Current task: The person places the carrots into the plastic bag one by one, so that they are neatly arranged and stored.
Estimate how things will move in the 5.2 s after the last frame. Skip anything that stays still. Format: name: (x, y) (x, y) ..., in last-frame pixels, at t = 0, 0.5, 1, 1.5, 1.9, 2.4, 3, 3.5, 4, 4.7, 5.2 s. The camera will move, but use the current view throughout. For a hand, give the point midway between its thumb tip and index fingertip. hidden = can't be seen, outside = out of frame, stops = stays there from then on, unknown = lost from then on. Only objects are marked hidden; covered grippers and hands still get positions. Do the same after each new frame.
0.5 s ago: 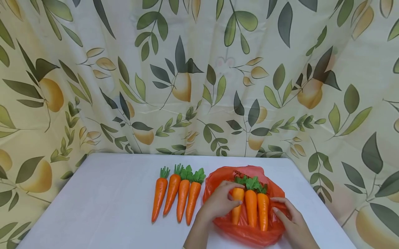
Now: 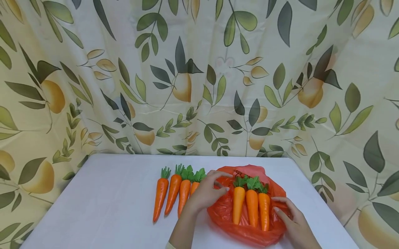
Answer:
left hand: (238, 184) (222, 177) (209, 177) (193, 179) (183, 178) (168, 179) (171, 184) (175, 192) (174, 192) (173, 190) (176, 184)

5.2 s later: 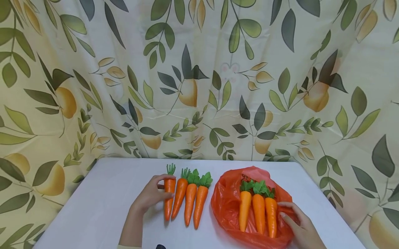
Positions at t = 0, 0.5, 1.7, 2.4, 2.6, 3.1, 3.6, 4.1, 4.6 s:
dark orange carrot with thin stalks: (169, 195) (180, 191) (208, 186) (224, 187) (229, 189) (241, 196) (251, 203) (245, 200) (239, 197)
left hand: (182, 187) (192, 182) (219, 176) (237, 178) (242, 179) (256, 185) (265, 193) (259, 191) (253, 190)

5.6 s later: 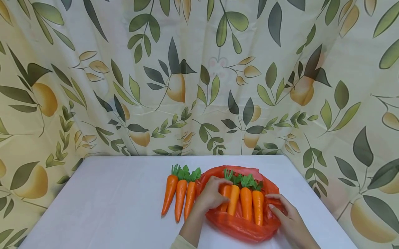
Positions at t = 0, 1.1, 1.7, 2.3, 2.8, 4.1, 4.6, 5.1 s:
orange carrot with thin stalks: (170, 192) (170, 192) (170, 192) (170, 192) (170, 192) (170, 192) (166, 199) (167, 199)
left hand: (238, 193) (233, 191) (235, 188) (225, 181) (207, 178) (177, 183) (178, 187) (182, 187)

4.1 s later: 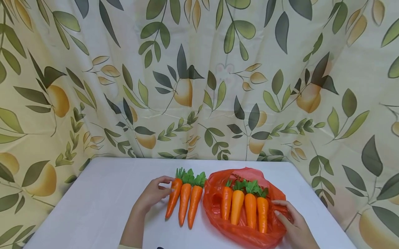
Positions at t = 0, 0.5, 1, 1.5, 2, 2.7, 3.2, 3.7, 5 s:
orange carrot with thin stalks: (174, 195) (175, 196) (176, 197) (176, 197) (172, 194) (172, 192) (169, 186) (173, 179) (198, 174)
left hand: (181, 186) (183, 190) (186, 190) (190, 190) (186, 190) (184, 191) (181, 184) (184, 177) (210, 172)

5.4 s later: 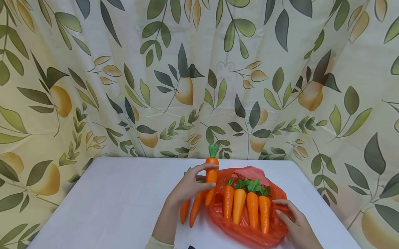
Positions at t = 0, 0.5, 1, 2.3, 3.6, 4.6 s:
orange carrot with thin stalks: (211, 176) (224, 179) (239, 186) (258, 203) (261, 209) (261, 209)
left hand: (224, 175) (237, 177) (252, 183) (271, 200) (274, 208) (269, 199)

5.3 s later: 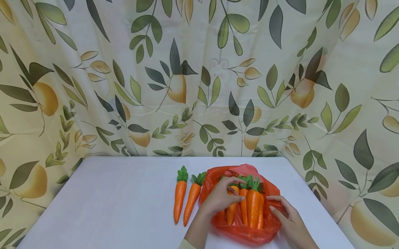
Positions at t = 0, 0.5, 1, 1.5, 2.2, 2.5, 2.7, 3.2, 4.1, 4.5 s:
left hand: (252, 190) (241, 183) (228, 177) (214, 175) (188, 178) (184, 181) (186, 184) (186, 183) (193, 190) (192, 190)

